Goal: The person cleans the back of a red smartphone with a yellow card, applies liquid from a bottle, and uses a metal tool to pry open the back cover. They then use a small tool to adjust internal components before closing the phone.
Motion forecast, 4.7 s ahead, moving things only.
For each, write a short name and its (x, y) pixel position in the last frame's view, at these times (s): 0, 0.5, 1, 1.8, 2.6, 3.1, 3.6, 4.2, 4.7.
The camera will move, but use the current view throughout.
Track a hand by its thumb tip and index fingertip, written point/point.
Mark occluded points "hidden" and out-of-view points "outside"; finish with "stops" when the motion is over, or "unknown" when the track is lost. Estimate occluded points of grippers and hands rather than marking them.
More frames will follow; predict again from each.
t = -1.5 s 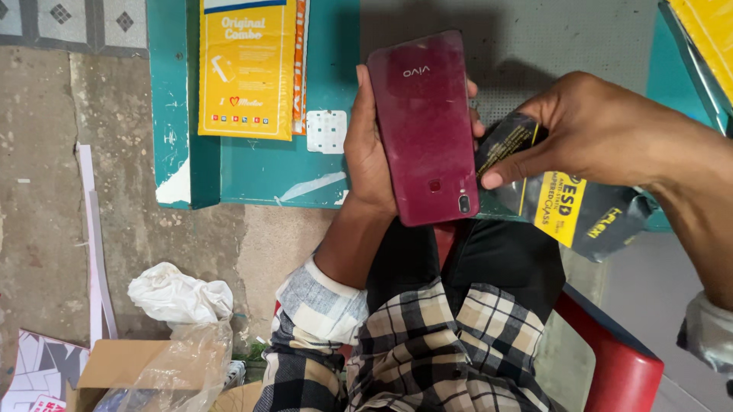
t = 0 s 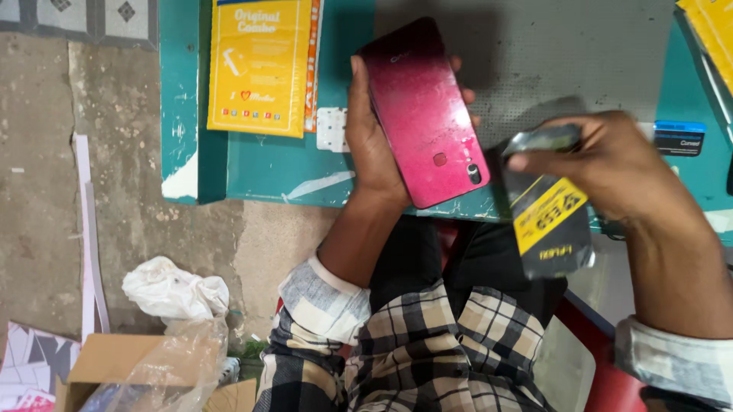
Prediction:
red Vivo smartphone: (421, 114) (443, 153) (440, 112) (433, 113) (428, 113) (430, 115) (432, 113) (435, 112) (430, 98)
magenta phone back cover: (421, 114) (443, 153) (440, 112) (433, 113) (430, 112) (435, 110) (492, 86) (438, 110) (430, 97)
black and yellow tempered glass card: (547, 206) hidden hidden (536, 106) stops
left hand: (353, 65)/(439, 59) (361, 73)/(387, 49) (367, 62)/(430, 47) (363, 63)/(449, 54) (353, 72)/(444, 60) (357, 71)/(444, 61) (367, 69)/(438, 62) (357, 71)/(441, 54) (344, 83)/(421, 43)

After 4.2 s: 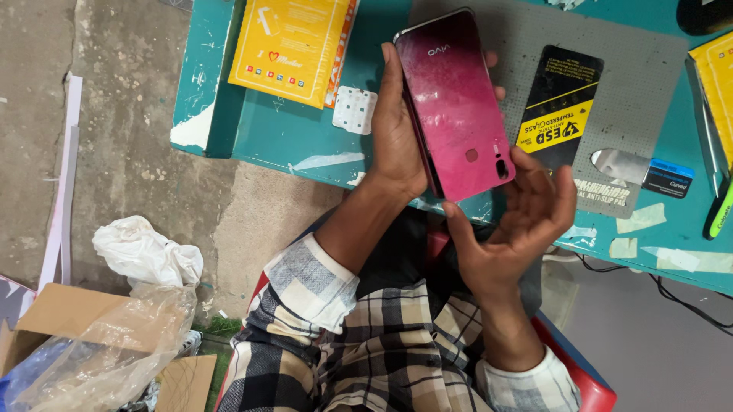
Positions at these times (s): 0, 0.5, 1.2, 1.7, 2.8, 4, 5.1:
red Vivo smartphone: (451, 108) (450, 92) (463, 85) (493, 107) (492, 123) (491, 130) (489, 129)
magenta phone back cover: (456, 105) (450, 91) (463, 85) (493, 105) (493, 121) (502, 111) (504, 109)
left hand: (379, 53)/(466, 50) (365, 62)/(449, 34) (377, 69)/(436, 21) (421, 97)/(440, 87) (466, 162)/(509, 83) (488, 137)/(491, 89) (491, 137)/(489, 95)
right hand: (446, 201)/(563, 177) (447, 189)/(563, 128) (477, 193)/(596, 92) (511, 175)/(609, 60) (511, 185)/(620, 62) (506, 172)/(512, 157) (520, 172)/(519, 158)

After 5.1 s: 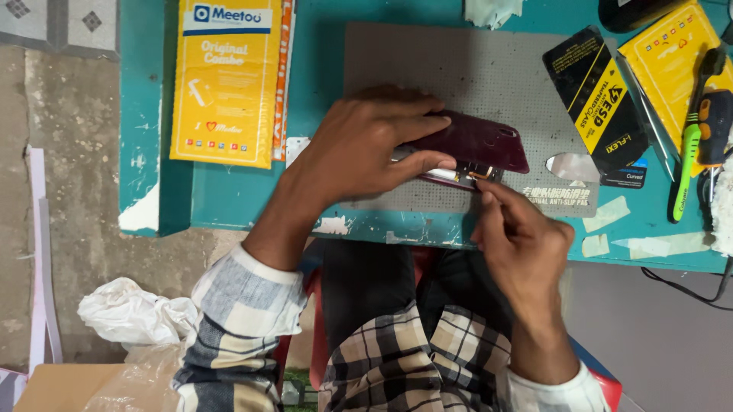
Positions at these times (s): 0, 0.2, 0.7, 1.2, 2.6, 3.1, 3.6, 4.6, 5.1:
metal tweezers: (651, 120) (651, 120) (651, 120) (651, 120) (651, 109) (601, 251) (553, 217) (557, 183) (557, 179)
right hand: (486, 193)/(483, 179) (489, 202)/(489, 185) (476, 194)/(474, 177) (500, 217)/(479, 191) (659, 171)/(661, 161) (581, 255)/(582, 249) (507, 202)/(523, 204) (516, 189)/(522, 188) (520, 188)/(522, 192)

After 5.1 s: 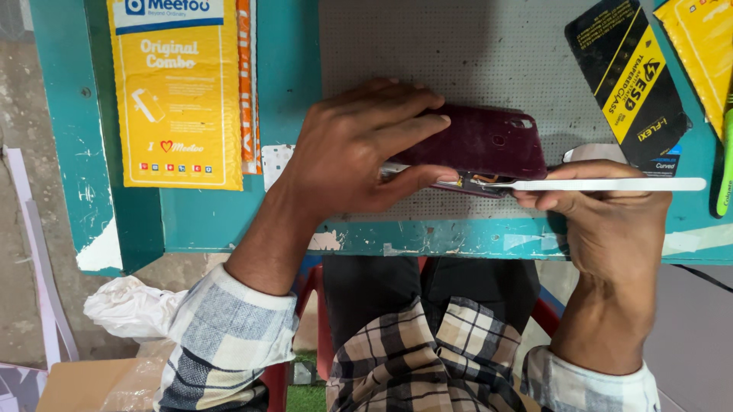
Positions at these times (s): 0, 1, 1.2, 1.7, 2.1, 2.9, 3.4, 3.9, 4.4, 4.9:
red Vivo smartphone: (444, 159) (446, 154) (444, 155) (443, 146) (452, 154) (475, 172) (463, 188) (454, 204) (429, 202) (429, 202)
magenta phone back cover: (464, 140) (467, 125) (466, 127) (450, 123) (460, 142) (475, 170) (463, 188) (454, 204) (429, 202) (429, 202)
metal tweezers: (596, 184) hidden hidden outside outside outside outside outside outside hidden
left hand: (452, 188)/(439, 124) (455, 166)/(444, 115) (457, 168)/(442, 121) (445, 176)/(429, 130) (421, 181)/(415, 78) (412, 206)/(418, 136) (402, 210)/(411, 159) (401, 228)/(399, 177) (0, 384)/(43, 338) (108, 390)/(152, 327)
right hand: (543, 181)/(546, 185) (566, 212)/(580, 194) (513, 220)/(529, 201) (490, 210)/(523, 199) (491, 212)/(575, 154) (531, 189)/(610, 131) (523, 197)/(590, 140) (515, 204)/(539, 175) (510, 186)/(530, 163) (522, 168)/(532, 147)

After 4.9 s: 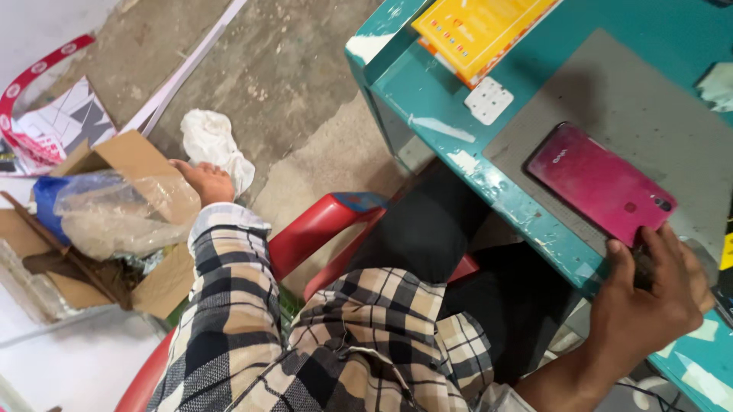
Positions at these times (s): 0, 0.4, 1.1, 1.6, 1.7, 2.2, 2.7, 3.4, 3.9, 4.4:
left hand: (154, 145)/(207, 146) (133, 163)/(192, 154) (149, 153)/(211, 143) (153, 150)/(211, 144) stops
right hand: (615, 258)/(643, 242) (634, 248)/(662, 234) (627, 253)/(664, 238) (629, 255)/(662, 246) (630, 256)/(662, 247) (629, 262)/(662, 245) (631, 240)/(668, 228) (632, 246)/(660, 230) (625, 256)/(655, 240) (623, 256)/(654, 240)

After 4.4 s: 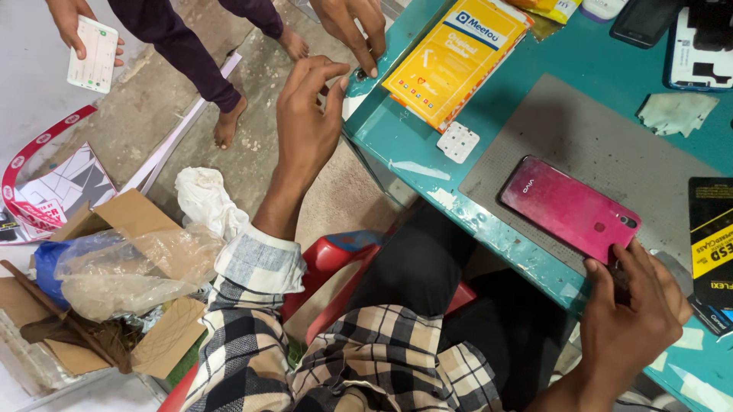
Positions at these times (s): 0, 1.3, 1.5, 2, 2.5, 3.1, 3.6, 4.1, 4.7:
red Vivo smartphone: (569, 209) (569, 209) (569, 209) (569, 209) (569, 209) (558, 222) (559, 222) (568, 226) (579, 228)
magenta phone back cover: (569, 209) (569, 209) (569, 209) (569, 209) (569, 209) (560, 221) (561, 221) (570, 225) (578, 226)
small black phone component: (362, 73) (618, 246) (617, 256) (622, 269) (650, 287) (641, 288) (638, 280) (644, 274) (647, 270)
left hand: (345, 82)/(345, 67) (602, 241)/(621, 238) (607, 243)/(614, 246) (628, 253)/(634, 260) (612, 240)/(634, 216) (559, 256)/(584, 214) (557, 268)/(592, 214) (560, 262)/(609, 220) (502, 221)/(562, 177)
right hand: (593, 277)/(616, 260) (593, 282)/(646, 269) (615, 284)/(649, 273) (618, 282)/(634, 275) (651, 290)/(653, 294) (651, 296)/(658, 302) (649, 287)/(650, 292) (650, 281)/(652, 288) (654, 276)/(658, 283)

